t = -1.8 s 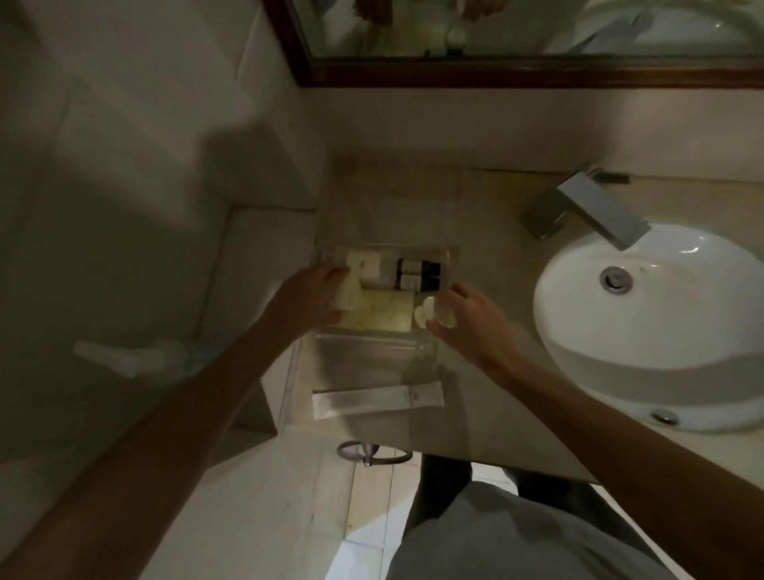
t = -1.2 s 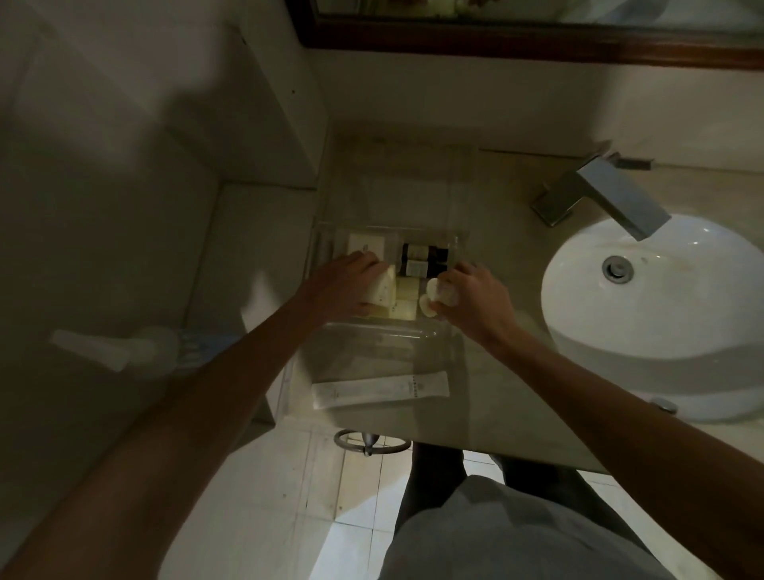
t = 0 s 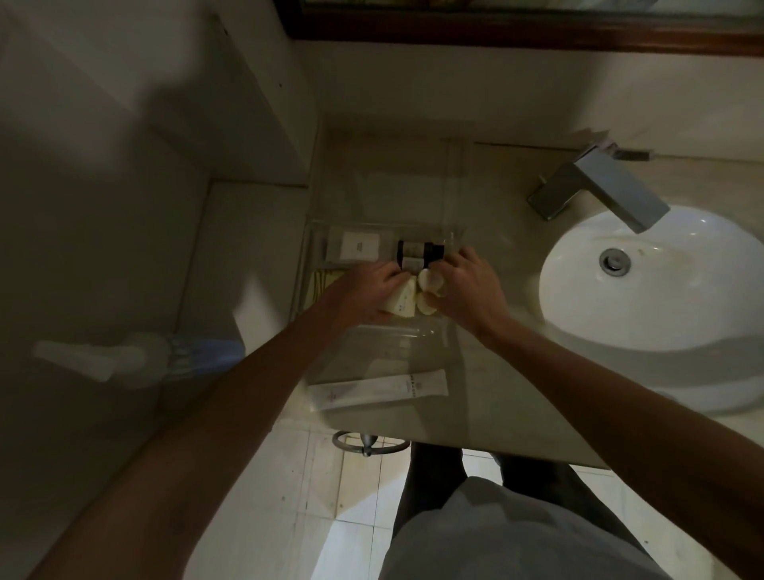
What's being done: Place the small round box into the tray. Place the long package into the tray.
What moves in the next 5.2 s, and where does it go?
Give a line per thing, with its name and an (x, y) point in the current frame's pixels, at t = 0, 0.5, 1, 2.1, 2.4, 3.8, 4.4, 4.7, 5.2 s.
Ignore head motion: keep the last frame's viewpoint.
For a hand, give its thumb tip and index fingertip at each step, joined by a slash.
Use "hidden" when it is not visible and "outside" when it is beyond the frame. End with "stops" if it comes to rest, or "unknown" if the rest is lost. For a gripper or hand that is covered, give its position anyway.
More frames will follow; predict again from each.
pale yellow sachet: (401, 297) (403, 296) (402, 294) (385, 296) stops
pale yellow sachet: hidden hidden hidden outside outside (336, 294) (332, 292) (328, 293) (339, 298)
long white package: hidden hidden hidden outside outside (440, 282) (403, 280) (389, 277) (384, 276)
left hand: (383, 325)/(400, 277) (393, 315)/(407, 271) (388, 317)/(405, 269) (759, 434)/outside (749, 446)/outside (331, 282)/(330, 268) (333, 301)/(329, 281) (329, 298)/(317, 266) (367, 268)/(355, 226)
right hand: (429, 296)/(435, 271) (429, 289)/(432, 272) (426, 262)/(430, 254) outside outside (441, 303)/(448, 280) (397, 292)/(400, 271) (385, 286)/(385, 265) (404, 282)/(418, 240)

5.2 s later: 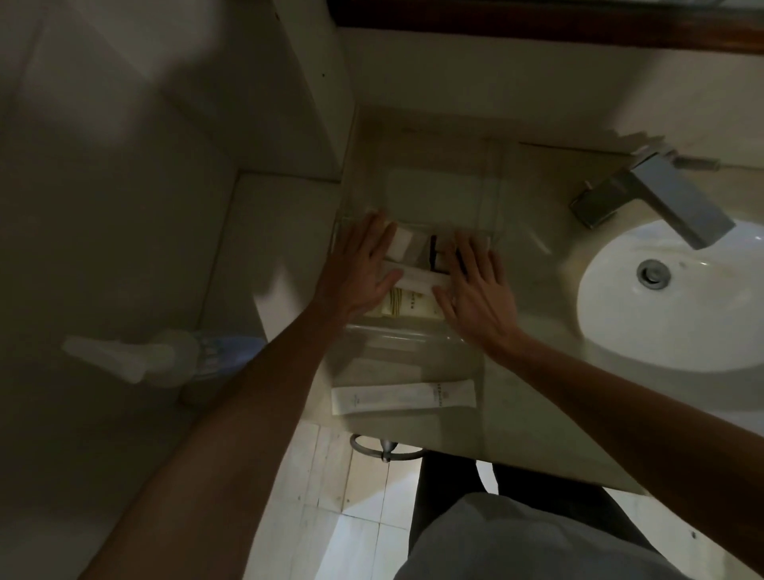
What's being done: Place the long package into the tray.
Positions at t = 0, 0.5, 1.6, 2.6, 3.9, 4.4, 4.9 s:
long white package: (403, 396) (403, 396) (403, 396) (403, 396) (410, 322) (399, 312) (404, 310)
left hand: (397, 270)/(387, 226) (396, 282)/(376, 240) (360, 297)/(353, 274) (358, 302)/(349, 284) (377, 324)/(374, 311) (375, 323)/(355, 287) (364, 302)/(358, 294)
right hand: (437, 286)/(452, 243) (425, 287)/(447, 243) (447, 288)/(450, 277) (453, 295)/(458, 275) (446, 333)/(443, 318) (438, 321)/(443, 301) (445, 312)/(452, 304)

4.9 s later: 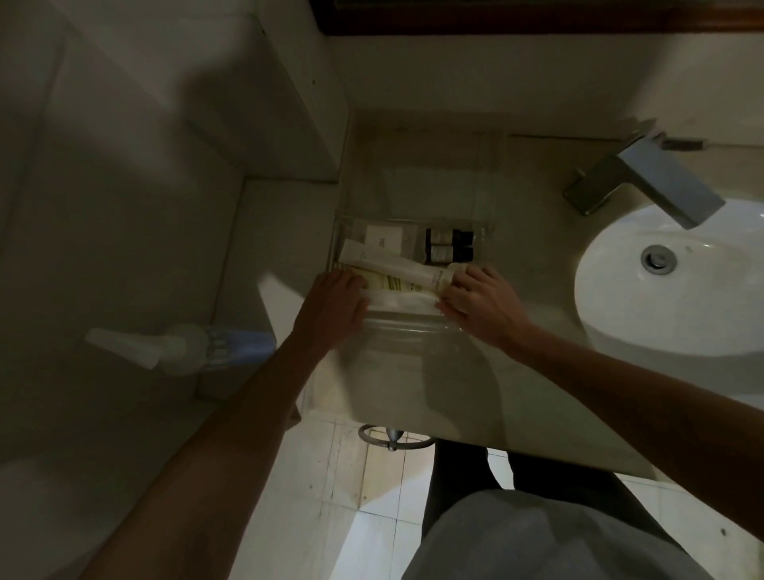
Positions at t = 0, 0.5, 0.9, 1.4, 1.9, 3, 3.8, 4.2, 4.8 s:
clear plastic tray: (405, 275) (405, 275) (405, 275) (405, 275) (406, 278) (408, 270) (415, 226) (416, 220) (417, 188)
long white package: (402, 303) (405, 286) (405, 283) (417, 194) stops
left hand: (364, 296)/(359, 289) (365, 279)/(369, 252) (370, 288)/(364, 261) (400, 277)/(382, 236) (376, 327)/(328, 257) (364, 324)/(335, 243) (364, 281)/(346, 215) (369, 264)/(364, 233) (371, 232)/(373, 210)
right hand: (443, 303)/(449, 296) (442, 285)/(446, 269) (444, 288)/(448, 266) (428, 273)/(455, 230) (450, 339)/(486, 273) (447, 324)/(484, 256) (456, 279)/(494, 240) (459, 276)/(475, 240) (459, 243)/(468, 207)

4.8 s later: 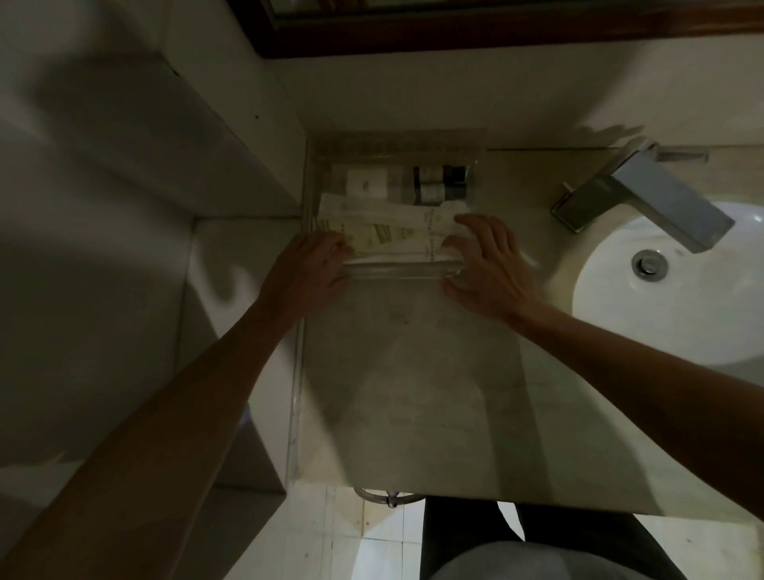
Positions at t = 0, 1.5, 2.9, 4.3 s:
clear plastic tray: (392, 219) (391, 218) (394, 253) (394, 198)
left hand: (345, 272)/(345, 248) (320, 262)/(312, 280) (334, 304)/(325, 280) (343, 253)/(343, 231)
right hand: (444, 277)/(451, 236) (455, 288)/(482, 270) (455, 306)/(467, 288) (453, 258)/(460, 217)

